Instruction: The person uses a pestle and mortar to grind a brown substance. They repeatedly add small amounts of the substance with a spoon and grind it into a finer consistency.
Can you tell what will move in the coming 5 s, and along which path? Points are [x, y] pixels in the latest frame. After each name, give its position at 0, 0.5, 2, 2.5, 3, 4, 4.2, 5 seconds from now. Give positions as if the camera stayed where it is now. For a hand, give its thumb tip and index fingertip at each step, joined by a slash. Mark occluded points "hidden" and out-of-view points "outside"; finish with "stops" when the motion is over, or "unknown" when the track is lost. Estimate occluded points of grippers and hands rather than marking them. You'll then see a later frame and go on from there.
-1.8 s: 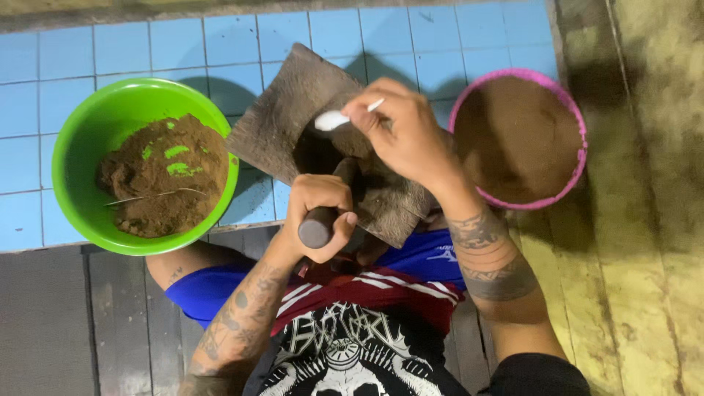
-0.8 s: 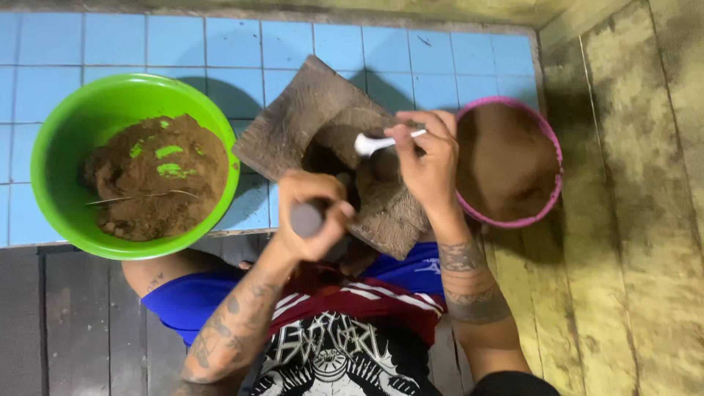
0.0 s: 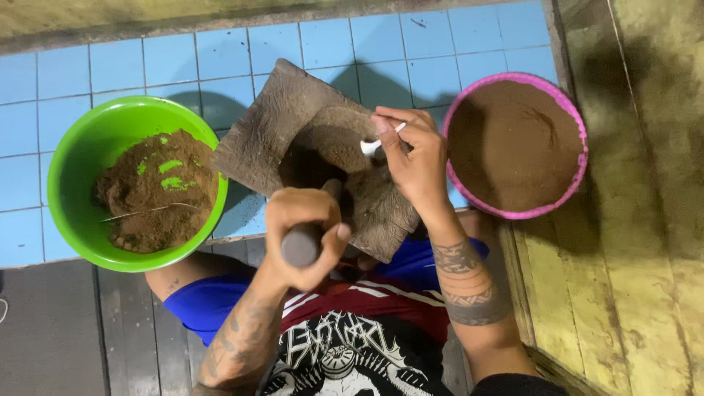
dark wooden pestle: [313, 223] [293, 209] [292, 245] [286, 250] [272, 241] [288, 218] [288, 223] [288, 227]
small white plastic spoon: [381, 141] [373, 141] [368, 143] [371, 136] [375, 140] [343, 157] [354, 145] [334, 158]
left hand: [348, 225]/[321, 249] [320, 200]/[310, 225] [332, 270]/[304, 304] [328, 280]/[304, 309] [311, 252]/[296, 271] [310, 225]/[304, 247] stops
right hand: [378, 124]/[372, 120] [379, 121]/[368, 117] [379, 121]/[368, 117] [392, 122]/[376, 117] [395, 117]/[386, 113] [349, 152]/[337, 161] [371, 149]/[355, 153] [336, 139]/[324, 147]

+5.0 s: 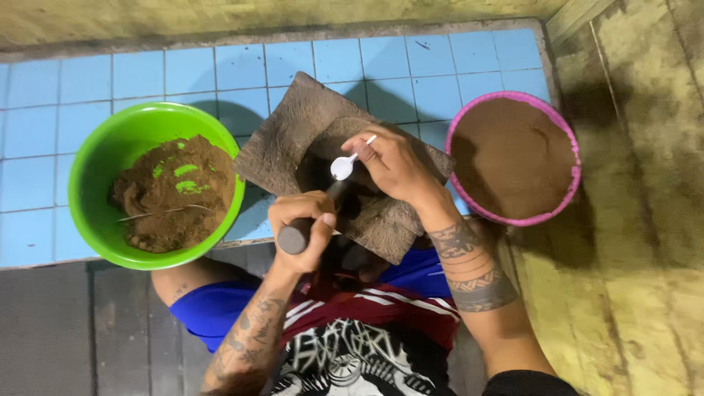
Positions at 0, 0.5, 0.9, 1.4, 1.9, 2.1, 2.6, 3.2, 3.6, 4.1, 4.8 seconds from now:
dark wooden pestle: [312, 217] [316, 227] [326, 209] [315, 217] [290, 232] [317, 206] [294, 238] [327, 219] [303, 225] [309, 223] [329, 217]
small white plastic spoon: [351, 158] [355, 168] [354, 153] [357, 153] [349, 167] [355, 152] [350, 154] [356, 156] [348, 151] [352, 174] [354, 162]
left hand: [333, 213]/[322, 237] [337, 269]/[312, 293] [349, 222]/[331, 242] [340, 232]/[326, 256] [324, 266]/[295, 291] [344, 210]/[327, 225] [336, 269]/[300, 296] [357, 226]/[338, 247] [330, 223]/[317, 250] [338, 231]/[325, 259] [362, 230]/[339, 254]
right hand: [354, 141]/[341, 149] [365, 167]/[346, 175] [366, 153]/[350, 159] [355, 148]/[354, 150] [348, 156]/[350, 172] [374, 164]/[352, 156] [354, 149]/[348, 159] [371, 160]/[357, 165] [355, 148]/[348, 149] [358, 181]/[351, 182] [382, 170]/[359, 167]

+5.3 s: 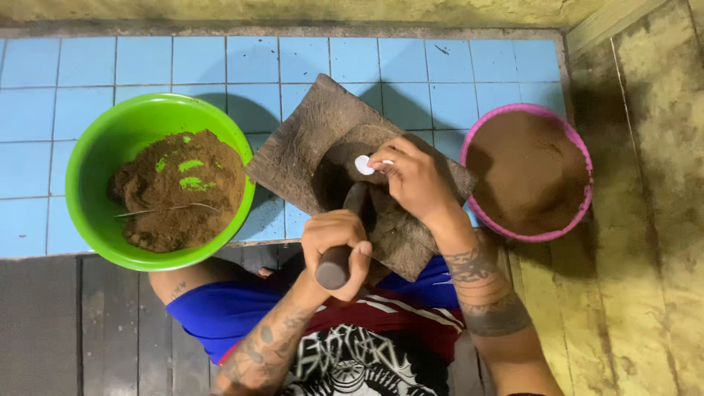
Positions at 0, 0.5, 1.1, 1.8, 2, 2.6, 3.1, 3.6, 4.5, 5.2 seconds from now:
dark wooden pestle: [343, 231] [314, 287] [347, 231] [357, 229] [360, 272] [360, 241] [345, 221] [333, 279] [352, 241] [345, 238]
small white plastic spoon: [372, 164] [365, 172] [366, 174] [367, 175] [371, 180] [369, 175] [365, 167] [372, 168] [374, 159] [370, 174]
left hand: [368, 240]/[355, 263] [369, 359]/[331, 381] [379, 242]/[352, 264] [388, 241]/[363, 262] [411, 301]/[376, 340] [395, 261]/[372, 279] [369, 234]/[351, 255] [389, 333]/[347, 360] [391, 255]/[354, 277] [376, 234]/[362, 249]
right hand: [373, 162]/[369, 166] [367, 164]/[360, 174] [379, 190]/[364, 178] [373, 178]/[363, 182] [373, 170]/[362, 184] [384, 182]/[370, 186] [372, 172]/[363, 178] [375, 160]/[368, 173] [381, 154]/[373, 163] [368, 165]/[366, 172]

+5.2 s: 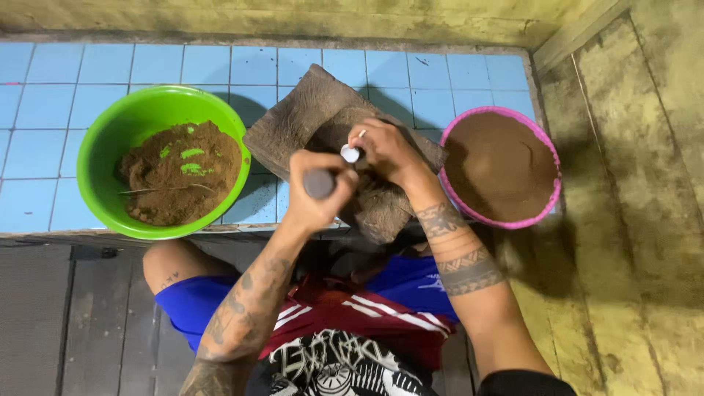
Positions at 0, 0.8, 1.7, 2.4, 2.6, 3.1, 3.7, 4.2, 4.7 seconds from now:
dark wooden pestle: [326, 180] [341, 191] [317, 191] [324, 171] [313, 176] [341, 180] [318, 161] [311, 160] [319, 163]
left hand: [352, 176]/[340, 193] [369, 190]/[347, 206] [354, 206]/[316, 222] [351, 171]/[335, 186] [339, 172]/[326, 189] [367, 188]/[347, 202] [341, 170]/[322, 183] [339, 171]/[316, 194] [342, 166]/[327, 187]
right hand: [351, 138]/[350, 148] [357, 130]/[362, 137] [347, 140]/[347, 156] [346, 140]/[347, 144] [360, 131]/[354, 139] [364, 132]/[364, 139] [352, 142]/[350, 149] [359, 158]/[350, 159] [367, 155]/[352, 151]

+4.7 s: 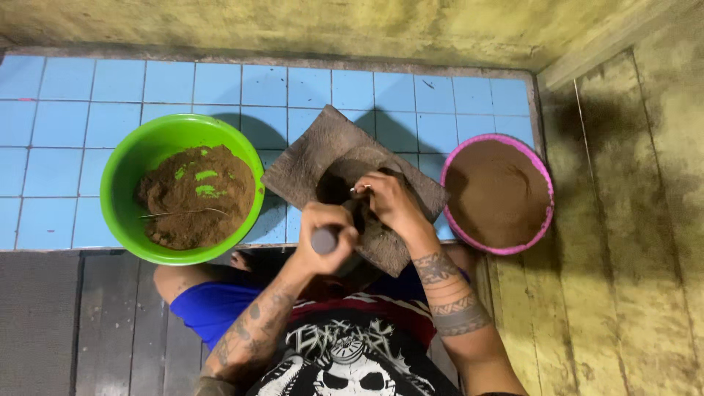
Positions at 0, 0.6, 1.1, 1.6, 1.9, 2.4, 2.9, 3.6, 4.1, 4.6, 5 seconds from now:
dark wooden pestle: [334, 225] [341, 230] [352, 232] [339, 263] [337, 229] [340, 234] [336, 252] [341, 231] [331, 251] [343, 256] [348, 228]
small white plastic spoon: [359, 188] [359, 189] [358, 187] [367, 180] [365, 179] [363, 176] [354, 194] [362, 181] [362, 188] [366, 203] [363, 187]
left hand: [356, 231]/[341, 246] [363, 241]/[347, 256] [377, 245]/[353, 257] [373, 306]/[342, 313] [358, 236]/[344, 249] [364, 254]/[350, 261] [364, 281]/[337, 293] [360, 239]/[348, 250] [356, 272]/[334, 285] [370, 289]/[350, 302] [369, 246]/[356, 255]
right hand: [373, 194]/[359, 191] [366, 209]/[358, 201] [369, 191]/[351, 195] [370, 180]/[368, 186] [380, 183]/[381, 190] [373, 176]/[363, 181] [359, 192]/[349, 203] [365, 182]/[361, 186] [370, 185]/[363, 192] [358, 196]/[355, 205] [376, 193]/[359, 193]

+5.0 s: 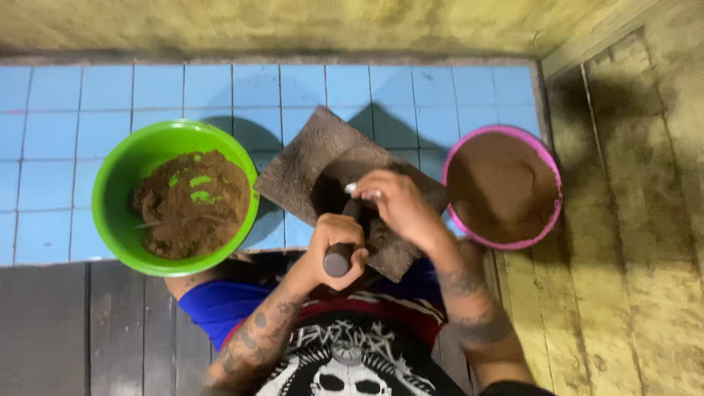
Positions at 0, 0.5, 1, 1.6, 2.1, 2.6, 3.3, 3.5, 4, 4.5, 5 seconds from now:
dark wooden pestle: [344, 235] [333, 268] [340, 238] [349, 243] [341, 252] [351, 241] [340, 242] [335, 260] [344, 241] [348, 259] [332, 282]
small white plastic spoon: [360, 190] [366, 179] [363, 175] [374, 163] [365, 192] [347, 183] [354, 195] [355, 198] [356, 165] [357, 180] [356, 195]
left hand: [366, 255]/[354, 263] [361, 301]/[338, 312] [360, 255]/[347, 266] [369, 261]/[356, 271] [364, 279]/[344, 293] [372, 258]/[360, 270] [361, 252]/[349, 267] [358, 287]/[339, 301] [366, 257]/[353, 269] [373, 299]/[359, 299] [361, 314]/[340, 322]
right hand: [374, 196]/[356, 197] [371, 177]/[359, 185] [364, 173]/[356, 181] [372, 162]/[369, 165] [357, 183]/[353, 195] [344, 182]/[342, 191] [370, 180]/[368, 190] [351, 200]/[350, 207] [363, 168]/[349, 173] [355, 177]/[352, 181] [353, 197]/[349, 203]

